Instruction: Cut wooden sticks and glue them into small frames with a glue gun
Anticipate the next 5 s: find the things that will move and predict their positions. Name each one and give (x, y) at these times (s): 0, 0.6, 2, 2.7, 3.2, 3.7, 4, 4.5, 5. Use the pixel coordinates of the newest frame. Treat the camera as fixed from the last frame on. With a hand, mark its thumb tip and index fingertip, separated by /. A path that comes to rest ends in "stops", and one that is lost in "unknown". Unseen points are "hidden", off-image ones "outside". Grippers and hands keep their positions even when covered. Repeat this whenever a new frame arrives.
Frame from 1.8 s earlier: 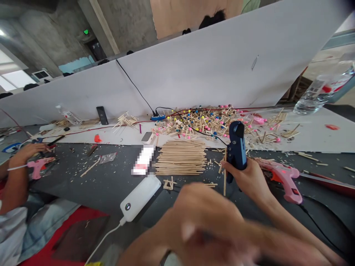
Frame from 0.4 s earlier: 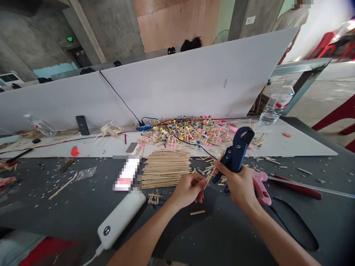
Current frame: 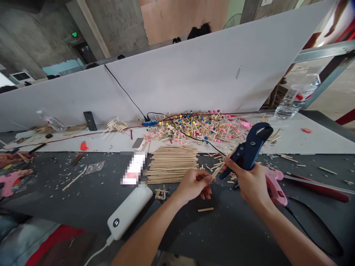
blue cutting pliers: (248, 151) (248, 150) (212, 167) (208, 173) (208, 174) (207, 174) (207, 173) (206, 175) (209, 169)
long wooden stick: (216, 172) (215, 171) (202, 154) (205, 157) (203, 158) (202, 158) (202, 157) (201, 160) (206, 154)
left hand: (217, 176)/(215, 184) (217, 176)/(214, 182) (196, 163)/(198, 172) (195, 167)/(190, 179) (196, 168)/(191, 178) (194, 168)/(194, 175) (197, 167)/(193, 177) (198, 170)/(191, 180) (191, 164)/(191, 172)
right hand: (225, 157)/(229, 162) (224, 156)/(227, 162) (213, 175)/(212, 172) (209, 182)/(213, 183) (208, 180)/(211, 184) (207, 181)/(211, 184) (208, 181)/(212, 184) (210, 184)/(213, 187) (211, 178)/(214, 182)

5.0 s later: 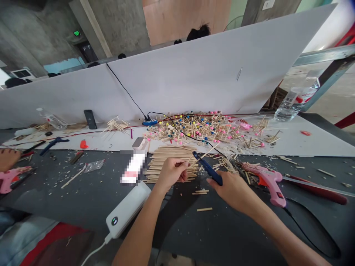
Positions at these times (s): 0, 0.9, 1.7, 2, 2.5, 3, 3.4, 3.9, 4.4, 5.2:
left hand: (191, 164)/(190, 172) (193, 162)/(190, 172) (192, 159)/(193, 166) (191, 159)/(191, 165) (192, 159)/(192, 166) (193, 160)/(193, 168) (190, 157)/(191, 167) (192, 159)/(191, 165) (193, 160)/(191, 167) (191, 157)/(191, 168)
right hand: (211, 178)/(214, 182) (207, 180)/(209, 185) (203, 179)/(209, 186) (200, 178)/(210, 188) (201, 177)/(209, 188) stops

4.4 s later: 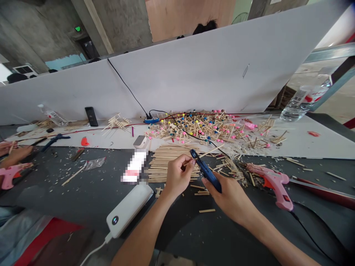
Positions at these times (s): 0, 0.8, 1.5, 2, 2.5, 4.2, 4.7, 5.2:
blue cutting pliers: (207, 171) (206, 171) (207, 171) (206, 170) (207, 172) (218, 163) (220, 163) (222, 162)
long wooden stick: (210, 152) (208, 151) (209, 152) (207, 151) (208, 153) (210, 160) stops
right hand: (204, 179)/(210, 188) (204, 178)/(210, 187) (205, 180)/(209, 186) (205, 180)/(209, 186) (206, 181)/(210, 187) (211, 173)/(218, 179) stops

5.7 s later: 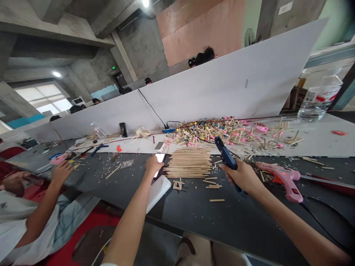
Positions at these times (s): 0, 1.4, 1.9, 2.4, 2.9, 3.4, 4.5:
blue cutting pliers: (227, 157) (217, 129) (249, 138) (263, 137) (180, 143) (294, 167) (282, 218)
short wooden stick piece: (217, 200) (217, 200) (217, 200) (217, 200) (224, 195) (221, 187) (222, 188)
short wooden stick piece: (212, 187) (212, 187) (212, 187) (220, 188) (221, 187) stops
left hand: (162, 164)/(157, 158) (210, 178)/(212, 179) (209, 174)/(214, 176) (222, 189)/(219, 186) (221, 194)/(221, 192) (220, 189)/(217, 188) (221, 193)/(216, 185)
right hand: (220, 165)/(227, 171) (206, 138)/(206, 137) (236, 146)/(237, 145) (240, 147)/(239, 147) (183, 152)/(182, 152) (276, 185)/(280, 194) (279, 227)/(301, 214)

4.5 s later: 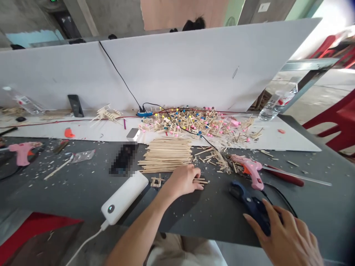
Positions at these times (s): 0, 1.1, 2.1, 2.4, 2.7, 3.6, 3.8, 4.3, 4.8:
blue cutting pliers: (255, 209) (253, 202) stops
pink glue gun: (250, 166) (252, 166) (267, 142) (236, 123) (236, 126) (235, 136) (231, 136) (210, 145) (241, 127)
left hand: (203, 188)/(199, 181) (202, 185)/(198, 185) (200, 181)/(197, 183) (202, 182)/(202, 177) (204, 183)/(202, 180) (209, 185)/(208, 179) (208, 183)/(208, 182) (204, 180)/(206, 181) (203, 177)/(205, 181)
right hand: (251, 216)/(265, 201) (257, 178)/(259, 174) (263, 154)/(268, 148) (230, 139)/(237, 130) unknown

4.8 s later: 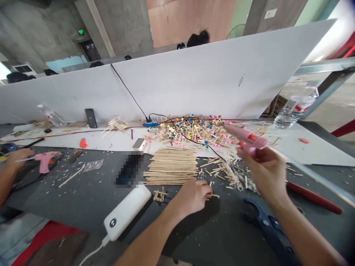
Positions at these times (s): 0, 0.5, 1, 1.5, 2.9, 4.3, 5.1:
pink glue gun: (250, 138) (256, 149) (228, 162) (225, 164) (230, 163) (238, 161) (239, 162)
short wooden stick piece: (215, 196) (205, 199) stops
short wooden stick piece: (211, 184) (211, 184) (211, 184) (211, 184) (211, 184) (214, 187) (218, 176)
short wooden stick piece: hidden (200, 170) (208, 176) (208, 178) (207, 176) (204, 190) (209, 177)
left hand: (209, 192)/(211, 197) (205, 170)/(204, 173) (213, 177)/(211, 184) (215, 181)/(211, 187) (206, 181)/(206, 184) (206, 188)/(207, 192) (217, 185)/(214, 182)
right hand: (238, 150)/(243, 148) (239, 155)/(238, 156) (213, 170)/(213, 172) (211, 173)/(212, 175) (215, 170)/(217, 171) (221, 166)/(222, 167) (221, 169)/(223, 169)

